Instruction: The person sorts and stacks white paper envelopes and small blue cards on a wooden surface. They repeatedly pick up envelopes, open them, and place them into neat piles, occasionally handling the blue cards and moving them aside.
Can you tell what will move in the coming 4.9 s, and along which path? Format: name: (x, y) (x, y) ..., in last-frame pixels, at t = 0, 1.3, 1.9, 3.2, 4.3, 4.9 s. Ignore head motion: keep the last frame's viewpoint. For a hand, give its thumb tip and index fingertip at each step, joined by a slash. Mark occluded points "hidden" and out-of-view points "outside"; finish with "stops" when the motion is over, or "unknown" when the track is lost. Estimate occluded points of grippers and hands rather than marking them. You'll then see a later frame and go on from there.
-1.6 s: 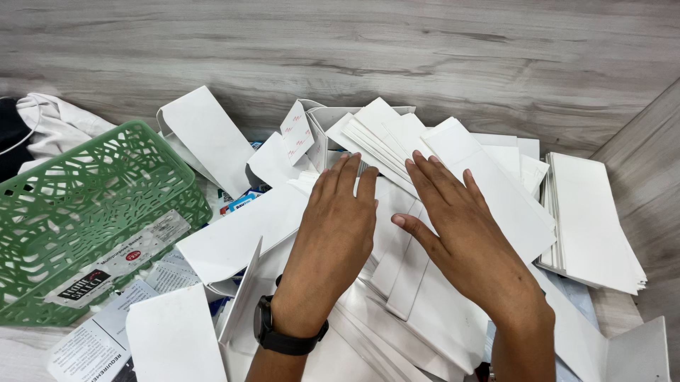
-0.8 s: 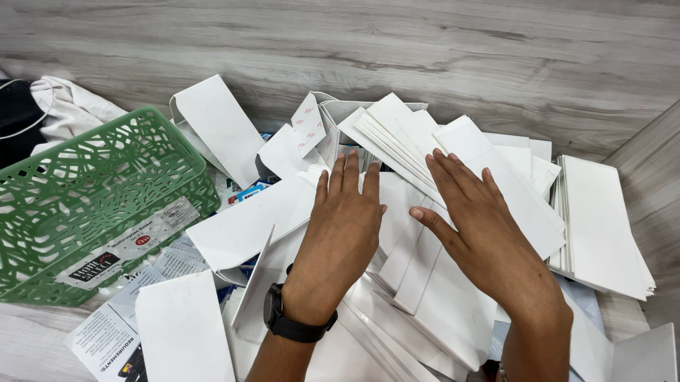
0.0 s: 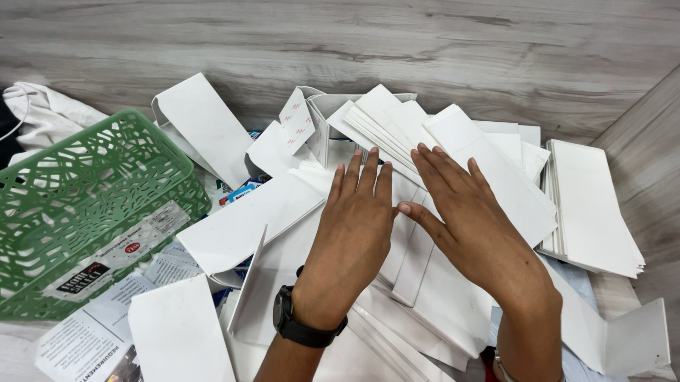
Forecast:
thick stack of white envelopes: (590, 208) (595, 203) (594, 197) (612, 188) (638, 174) (647, 174)
white envelope: (492, 175) (492, 175) (492, 175) (492, 175) (492, 175) (521, 174)
left hand: (385, 209)/(384, 164) (470, 233)/(470, 196) (473, 235)/(471, 206) (464, 231)/(461, 204) (451, 221)/(450, 202) (440, 216)/(438, 196)
right hand: (400, 209)/(416, 156) (557, 250)/(619, 208) (539, 239)/(618, 203) (584, 220)/(591, 195) (589, 190)/(594, 188) (534, 262)/(560, 185)

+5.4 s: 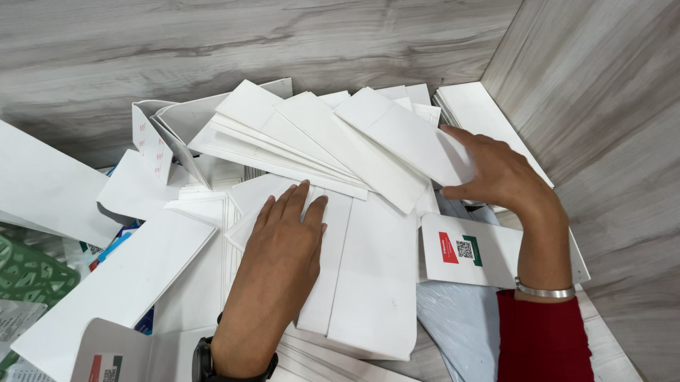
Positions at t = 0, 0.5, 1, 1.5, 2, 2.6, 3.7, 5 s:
white envelope: (409, 138) (472, 123) (486, 126) (483, 129) (483, 127) (493, 130) hidden hidden
white envelope: (353, 152) (353, 152) (353, 152) (353, 152) (353, 152) (368, 145) (497, 122) (481, 136)
bundle of white envelopes: (285, 127) (285, 127) (285, 127) (285, 127) (285, 127) (285, 127) (285, 127) (327, 137)
left hand: (319, 225)/(318, 199) (320, 223)/(320, 197) (319, 235)/(339, 201) (325, 231)/(338, 201) (331, 224)/(338, 200) (336, 224)/(340, 200) stops
right hand: (446, 204)/(451, 130) (493, 179)/(529, 118) (482, 182)/(523, 143) (496, 197)/(519, 140) (509, 201)/(514, 142) (396, 216)/(416, 154) (497, 170)/(545, 136) (402, 168)/(387, 143)

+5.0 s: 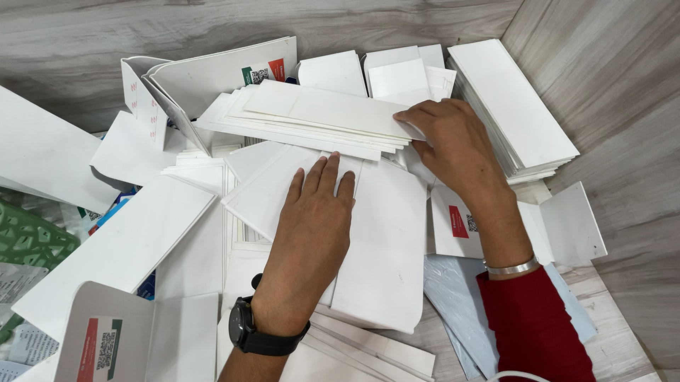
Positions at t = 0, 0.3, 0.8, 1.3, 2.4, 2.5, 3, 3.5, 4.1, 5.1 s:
bundle of white envelopes: (331, 109) (339, 103) (336, 118) (339, 114) (302, 187) (313, 189) (317, 184) (327, 188) (310, 163) (490, 53)
left hand: (344, 199)/(346, 175) (343, 199)/(345, 175) (342, 201)/(344, 176) (331, 199)/(353, 161) (320, 179)/(317, 135) (299, 172)/(266, 118) (275, 171)/(219, 129) (264, 172)/(240, 155) (221, 159)/(214, 145) (251, 158)/(208, 120)
right hand: (412, 145)/(397, 117) (424, 133)/(420, 120) (429, 153)/(394, 120) (425, 146)/(415, 129) (410, 205)/(406, 177) (409, 206)/(399, 170) (411, 207)/(398, 168) (404, 192)/(405, 166) (408, 202)/(383, 103) (507, 139)/(544, 65)

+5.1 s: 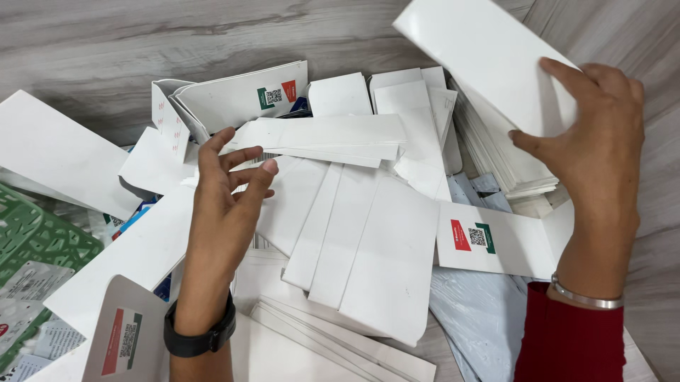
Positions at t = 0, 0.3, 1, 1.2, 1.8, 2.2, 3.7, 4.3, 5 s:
bundle of white envelopes: (494, 66) (507, 115) (520, 116) (520, 116) (520, 116) (520, 116) (520, 116) hidden hidden
bundle of white envelopes: (321, 134) (321, 134) (321, 134) (321, 134) (320, 138) (314, 119) (264, 169) (487, 55) (511, 112)
left hand: (270, 163)/(233, 129) (291, 168)/(253, 135) (294, 169)/(259, 137) (291, 167)/(258, 134) (296, 168)/(265, 140) (263, 158)/(190, 121) (182, 143)/(195, 141) (249, 155)/(218, 127) (271, 158)/(240, 130)
right hand: (517, 146)/(552, 75) (500, 167)/(538, 133) (486, 135)/(479, 112) (474, 146)/(474, 124) (407, 149)/(391, 134) (445, 115)/(443, 102) (383, 196)/(355, 101) (505, 140)/(570, 64) (505, 157)/(542, 135)

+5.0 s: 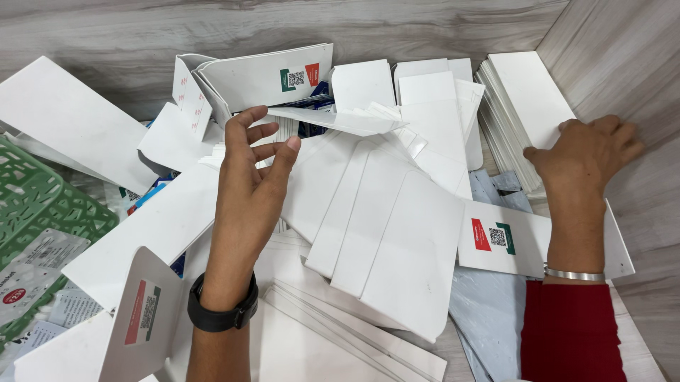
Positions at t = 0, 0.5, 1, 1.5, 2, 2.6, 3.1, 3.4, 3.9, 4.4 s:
bundle of white envelopes: (436, 131) (435, 130) (440, 126) (521, 74) (414, 82) (304, 116) hidden (316, 87) (248, 86) (276, 97)
left hand: (294, 140)/(264, 111) (296, 141)/(270, 114) (296, 141)/(274, 116) (308, 146)/(292, 126) (325, 149)/(302, 112) (347, 165)/(314, 105) (340, 147)/(332, 132) (340, 154)/(332, 130) (295, 136)/(308, 127) (326, 147)/(334, 124)
right hand: (524, 158)/(565, 137) (457, 158)/(471, 156) (467, 150)/(473, 148) (563, 81)/(573, 82) (480, 85)/(482, 88) (405, 133)/(408, 98) (389, 167)/(387, 118) (385, 166)/(384, 120) (332, 222)/(389, 107) (351, 211)/(386, 105)

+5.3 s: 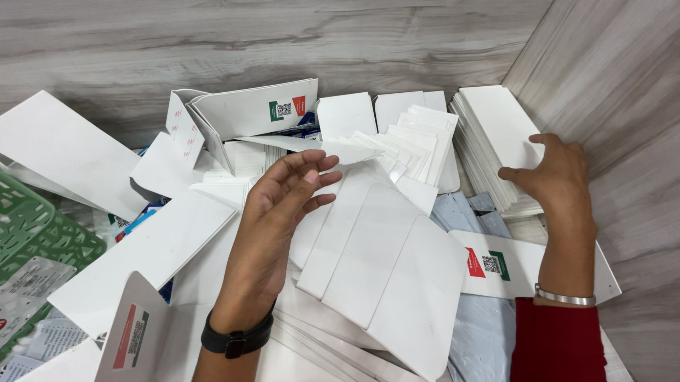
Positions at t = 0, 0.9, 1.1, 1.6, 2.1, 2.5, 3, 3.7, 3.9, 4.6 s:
bundle of white envelopes: (508, 138) (553, 189) (553, 189) (553, 189) (553, 189) (553, 189) (553, 189) (553, 189) hidden hidden
bundle of white envelopes: (308, 147) (311, 154) (317, 155) (399, 101) (329, 159) (321, 194) (323, 188) (362, 139) (486, 67) (516, 138)
left hand: (317, 171)/(326, 158) (277, 166)/(292, 150) (273, 167)/(288, 152) (257, 162)/(248, 141) (252, 181)/(227, 151) (251, 183)/(232, 171) (239, 169)/(243, 154) (228, 167)/(221, 151) (240, 163)/(232, 146) (254, 170)/(242, 151)
right hand: (502, 177)/(537, 142) (384, 200)/(351, 171) (380, 183)/(356, 164) (486, 125)/(484, 117) (433, 166)/(444, 131) (417, 183)/(411, 157) (411, 177)/(410, 152) (433, 183)/(446, 93) (496, 150)/(572, 74) (494, 183)/(538, 161)

